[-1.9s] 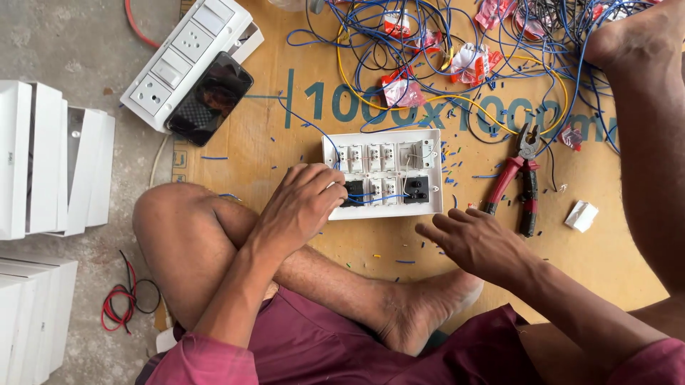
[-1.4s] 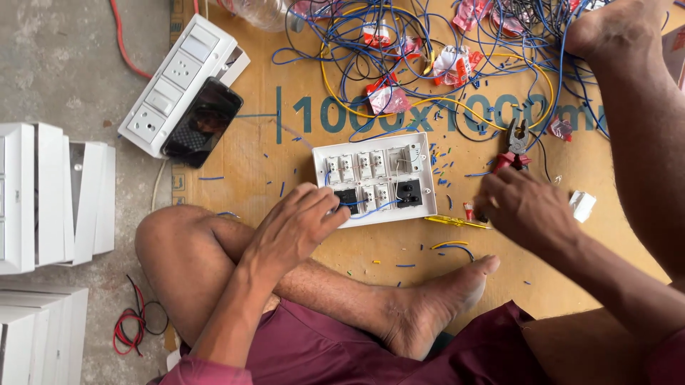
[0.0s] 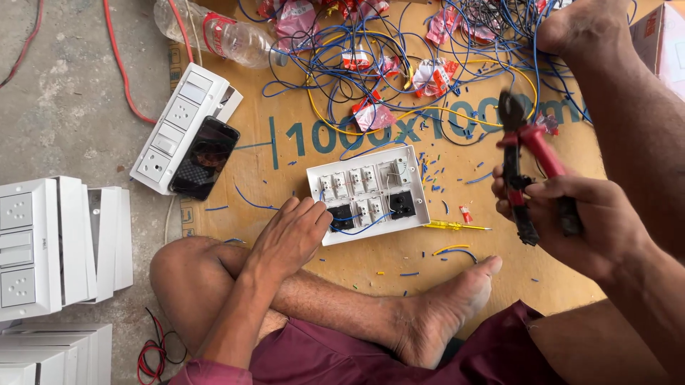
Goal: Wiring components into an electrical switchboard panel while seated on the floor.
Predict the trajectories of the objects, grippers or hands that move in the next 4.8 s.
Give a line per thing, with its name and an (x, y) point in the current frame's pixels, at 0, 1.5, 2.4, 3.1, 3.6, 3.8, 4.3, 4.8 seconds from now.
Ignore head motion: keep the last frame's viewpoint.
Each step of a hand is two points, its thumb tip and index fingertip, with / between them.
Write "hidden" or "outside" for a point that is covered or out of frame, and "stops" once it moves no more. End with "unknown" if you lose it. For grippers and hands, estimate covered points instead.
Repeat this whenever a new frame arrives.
red-handled pliers: (524, 150) (382, 278) (385, 284) stops
short blue wire: (260, 206) (347, 258) (354, 268) (360, 313) (364, 348) (366, 362) (327, 379) (320, 378)
left hand: (316, 227)/(320, 226) (358, 251)/(351, 248) (359, 263)/(356, 257) (351, 268)/(349, 258) (351, 257)/(348, 264) (348, 257)/(361, 267) (349, 262)/(344, 275) (319, 250)/(321, 257)
right hand: (532, 191)/(504, 165) (399, 337)/(380, 278) (386, 320)/(381, 290) (376, 317)/(368, 294) (387, 311)/(379, 283) (388, 314)/(382, 281) (384, 317)/(381, 300) (386, 315)/(379, 293)

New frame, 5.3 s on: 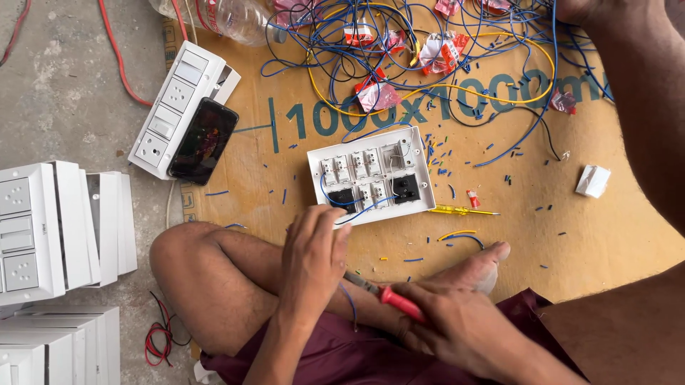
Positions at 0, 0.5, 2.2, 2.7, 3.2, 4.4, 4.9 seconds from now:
red-handled pliers: (387, 295) (498, 217) (498, 198) stops
short blue wire: (349, 296) (360, 262) (331, 234) (331, 234) (331, 234) (395, 262) (401, 251)
left hand: (348, 228)/(339, 210) (325, 229)/(342, 213) (396, 259)/(401, 253) (403, 263)/(409, 260) (406, 261)/(409, 257) (380, 276)/(374, 234) (344, 270)/(351, 259)
right hand: (410, 325)/(389, 288) (538, 213)/(503, 198) unknown

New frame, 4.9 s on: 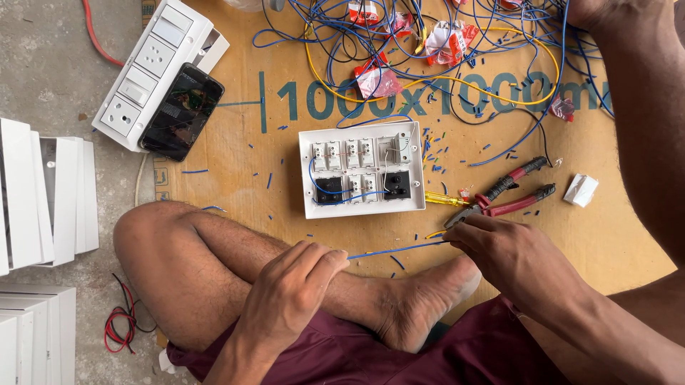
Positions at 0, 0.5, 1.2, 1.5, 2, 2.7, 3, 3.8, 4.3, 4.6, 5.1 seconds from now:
red-handled pliers: (493, 204) (493, 204) (493, 204) (491, 210) (495, 224) (428, 266) (428, 270) (422, 270) (469, 317) (455, 261) (457, 252)
short blue wire: (394, 250) (396, 247) (395, 238) (395, 235) (374, 225) (396, 240) (292, 288) (270, 288) (292, 291) (309, 293) (358, 273)
left hand: (332, 266)/(339, 256) (343, 268)/(338, 260) (417, 279)/(417, 245) (390, 247)/(400, 233) (370, 236)/(389, 239) (395, 246)/(390, 256) (408, 246)/(395, 254) (390, 262)/(385, 261) (425, 364)/outside (439, 271)/(428, 250) (453, 254)/(419, 260)
right hand: (468, 254)/(448, 227) (486, 252)/(453, 223) (449, 275)/(433, 246) (493, 219)/(482, 184) (520, 223)/(510, 215) (423, 307)/(412, 264) (432, 306)/(421, 242) (436, 319)/(437, 261) (455, 302)/(463, 250) (455, 286)/(449, 240) (459, 273)/(452, 243)

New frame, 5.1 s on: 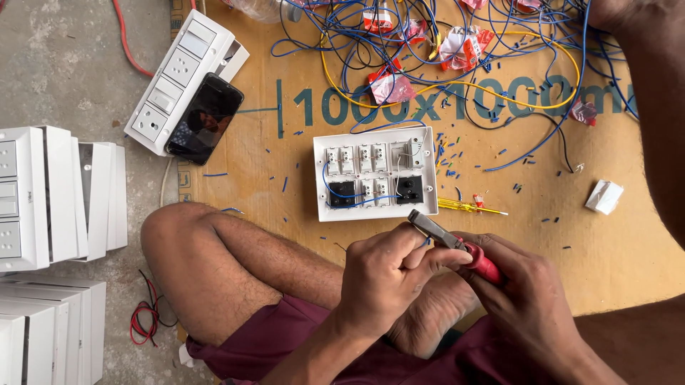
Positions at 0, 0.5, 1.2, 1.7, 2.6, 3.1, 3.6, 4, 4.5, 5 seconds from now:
red-handled pliers: (467, 255) (502, 180) (492, 153) stops
short blue wire: (362, 265) (398, 254) (405, 227) (428, 211) (414, 205) (410, 222) (392, 233) (377, 233) (348, 184) (378, 231)
yellow tester screwdriver: (468, 206) (468, 206) (468, 206) (468, 206) (468, 206) (468, 206) (468, 206) (411, 207) (409, 169) (379, 179)
left hand: (460, 253)/(425, 257) (415, 234)/(380, 266) (387, 201)/(390, 192) (400, 204)/(400, 196) (379, 174)/(382, 177) (395, 215)/(411, 207) (344, 204)/(375, 208) (355, 209)/(365, 198) (355, 184)/(350, 177) (373, 180)/(372, 175)
right hand: (468, 274)/(461, 244) (486, 192)/(477, 181) (432, 235)/(419, 197) (452, 233)/(449, 218) (448, 233)/(443, 226) (420, 255)/(436, 254) (428, 230)/(435, 237) (436, 221)/(442, 211) (441, 169)/(449, 130) (421, 176)/(429, 159)

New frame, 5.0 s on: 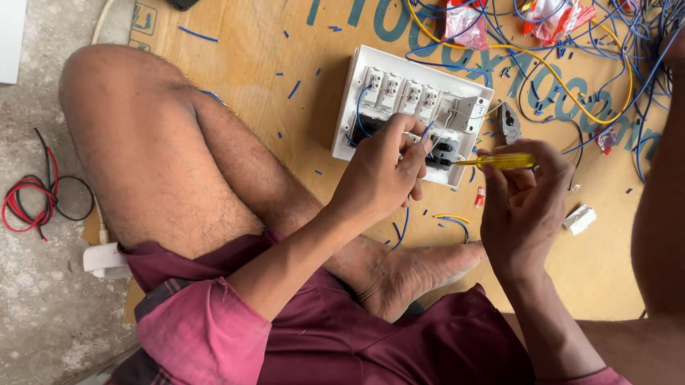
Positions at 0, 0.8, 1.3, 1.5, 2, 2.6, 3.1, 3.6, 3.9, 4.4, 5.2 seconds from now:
short blue wire: (408, 207) (414, 203) (424, 206) (437, 203) (439, 198) (441, 201) (447, 208) (436, 205) (435, 207) (450, 212) (512, 190)
yellow tester screwdriver: (495, 161) (477, 176) (504, 176) (504, 179) (512, 180) (519, 177) (522, 185) (523, 182) (510, 181) (582, 187) (553, 210)
left hand: (430, 147)/(424, 139) (431, 155)/(426, 140) (441, 161)/(441, 148) (454, 152)/(453, 141) (451, 138)/(448, 129) (454, 141)/(452, 134) (459, 142)/(457, 137) (450, 144)/(445, 137) (449, 147)/(444, 140) (458, 159)/(455, 150) (500, 185)/(492, 175)
right hand: (489, 165)/(521, 152) (484, 184)/(495, 173) (523, 185)/(531, 151) (514, 193)/(537, 167) (501, 204)/(537, 153) (536, 191)/(562, 148) (506, 204)/(532, 163) (518, 196)/(540, 160) (518, 193)/(529, 165) (563, 194)/(573, 175) (529, 203)/(521, 191)

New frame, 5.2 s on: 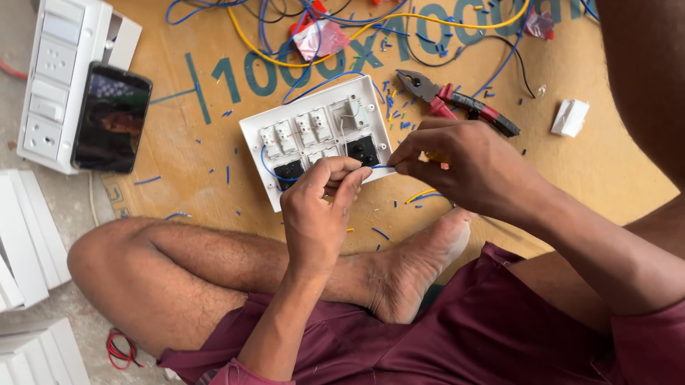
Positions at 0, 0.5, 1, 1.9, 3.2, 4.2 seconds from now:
short blue wire: (381, 167) (431, 122) (418, 100) (410, 116) (368, 133) (373, 119)
yellow tester screwdriver: (439, 158) (476, 115) (507, 98) (474, 147) (439, 155) (415, 151)
left hand: (365, 171)/(357, 165) (344, 166)/(347, 164) (323, 147)/(321, 141) (348, 142)/(339, 130) (345, 155)/(345, 130) (352, 144)/(347, 120)
right hand: (400, 170)/(395, 161) (444, 100)/(446, 96) (480, 71)/(492, 80) (476, 81)/(481, 84) (396, 154)/(387, 139) (391, 135)/(391, 129)

